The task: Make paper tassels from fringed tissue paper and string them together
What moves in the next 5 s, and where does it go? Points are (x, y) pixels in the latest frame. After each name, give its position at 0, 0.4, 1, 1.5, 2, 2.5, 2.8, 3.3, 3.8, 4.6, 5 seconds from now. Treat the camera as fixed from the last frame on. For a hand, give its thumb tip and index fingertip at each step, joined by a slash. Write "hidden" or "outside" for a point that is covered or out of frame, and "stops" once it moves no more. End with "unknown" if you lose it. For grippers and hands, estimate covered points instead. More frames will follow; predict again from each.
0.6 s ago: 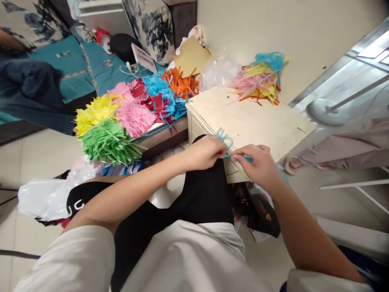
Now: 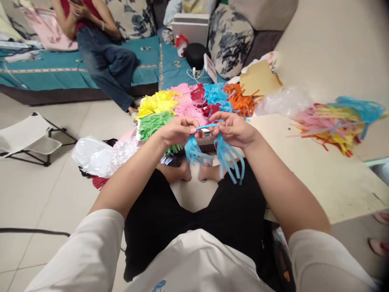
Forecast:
blue tissue paper tassel: (210, 142) (194, 144) (200, 149) (200, 147) (198, 145) (199, 150) (197, 149) (196, 150) (196, 153) (195, 156) (194, 155)
left hand: (199, 132)/(197, 133) (194, 132)/(193, 131) (202, 135)/(197, 133) (203, 130)/(199, 132) (201, 135)/(197, 134) (202, 138)/(197, 134) (201, 139)/(197, 135) (205, 133)/(200, 136) (204, 134)/(203, 138) (207, 142)/(203, 143) (206, 142)/(202, 142)
right hand: (218, 128)/(211, 122) (195, 130)/(198, 124) (196, 131)/(196, 131) (196, 126)/(200, 126) (194, 128)/(199, 130) (197, 131)/(199, 132) (200, 131)/(201, 131) (202, 131)/(204, 132) (201, 133)/(204, 131) (205, 138)/(204, 135) (208, 137)/(204, 129)

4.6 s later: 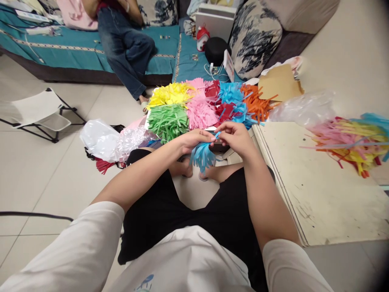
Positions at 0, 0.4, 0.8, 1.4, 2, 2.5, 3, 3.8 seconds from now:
blue tissue paper tassel: (204, 153) (203, 152) (206, 157) (205, 150) (209, 154) (203, 152) (204, 156) (199, 147)
left hand: (219, 141)/(214, 142) (218, 141)/(213, 141) (218, 145)/(216, 146) (223, 132)/(218, 137) (218, 140)/(218, 144) (222, 140)/(213, 145) (218, 141)/(216, 146) (208, 140)/(208, 145)
right hand: (217, 137)/(216, 134) (221, 136)/(218, 128) (219, 141)/(219, 138) (217, 135)/(222, 135) (215, 130)/(220, 132) (255, 107)/(253, 114) (288, 137)/(285, 138) (213, 130)/(215, 132)

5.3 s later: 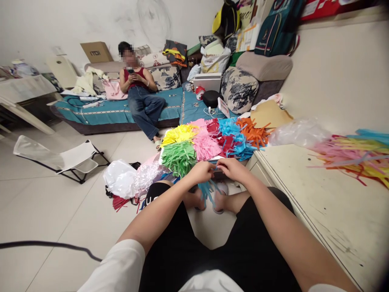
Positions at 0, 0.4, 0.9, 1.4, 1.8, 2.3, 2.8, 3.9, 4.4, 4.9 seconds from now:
blue tissue paper tassel: (207, 186) (207, 179) (204, 181) (206, 181) (206, 183) (206, 185) (207, 182) (356, 143) (303, 150) (303, 150)
left hand: (210, 174)/(216, 175) (210, 173)/(214, 176) (210, 172)/(210, 177) (210, 170)/(210, 175) (211, 171)/(212, 176) (211, 170)/(213, 176) (215, 167)/(214, 169) (212, 163)/(213, 163) (215, 183)/(213, 188) (189, 156)/(194, 154)
right hand: (219, 167)/(218, 170) (218, 169)/(220, 171) (218, 170)/(217, 168) (218, 165)/(220, 166) (219, 166)/(219, 168) (215, 168)/(215, 166) (219, 165)/(221, 165) (371, 152)/(374, 156) (260, 150)/(261, 156) (215, 161)/(211, 161)

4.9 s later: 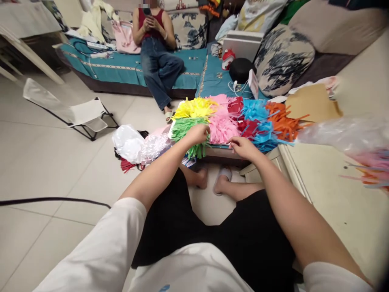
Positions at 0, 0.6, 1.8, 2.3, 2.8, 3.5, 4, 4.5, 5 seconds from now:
green fringed tissue sheet: hidden hidden (206, 139) (209, 145) (216, 149) (242, 176) (232, 159) (232, 160) (228, 159)
left hand: (203, 136)/(209, 135) (200, 125)/(199, 125) (216, 116)/(212, 120) (207, 137)/(206, 136) (209, 151)/(215, 148) (210, 125)/(208, 125) (241, 154)/(227, 152) (243, 150)/(223, 147) (237, 151)/(221, 146)
right hand: (230, 147)/(226, 146) (232, 144)/(230, 146) (214, 127)/(216, 129) (214, 144)/(214, 137) (217, 150)/(218, 149) (239, 162)/(248, 163) (239, 154)/(244, 155) (230, 145)/(237, 145) (235, 151)/(233, 150)

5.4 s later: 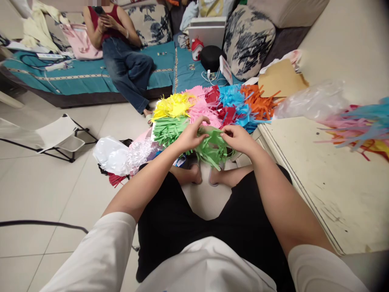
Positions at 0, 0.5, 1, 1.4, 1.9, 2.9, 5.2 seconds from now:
green fringed tissue sheet: (213, 146) (210, 147) (211, 153) (208, 155) (207, 153) (208, 152) (334, 166)
left hand: (206, 137)/(208, 127) (211, 138)/(210, 136) (208, 139)/(209, 141) (208, 141)/(206, 140) (208, 143)/(207, 140) (210, 140)/(214, 135) (203, 112)/(195, 108)
right hand: (219, 136)/(223, 139) (216, 139)/(223, 142) (209, 141)/(210, 142) (210, 143)/(210, 144) (209, 137)/(217, 145) (213, 140)/(216, 141) (356, 173)/(361, 173)

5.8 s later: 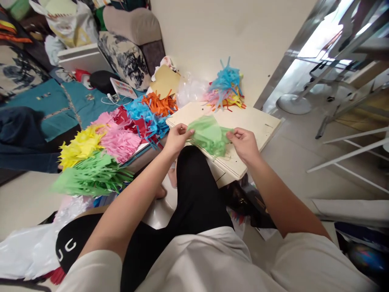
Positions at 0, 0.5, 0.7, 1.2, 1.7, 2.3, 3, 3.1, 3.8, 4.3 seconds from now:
green fringed tissue sheet: (208, 134) (173, 109) (158, 107) (209, 133) (217, 135) (230, 148) (227, 146) (226, 147) (219, 147) (221, 152)
green fringed tissue sheet: (216, 136) (245, 121) (253, 117) stops
left hand: (197, 129)/(184, 131) (155, 110)/(154, 109) (144, 107)/(145, 101) (206, 142)/(191, 115) (178, 124)/(166, 123) (216, 163)/(223, 153) (211, 151)/(220, 147) (212, 153)/(220, 148) (179, 130)/(182, 121) (212, 141)/(216, 136)

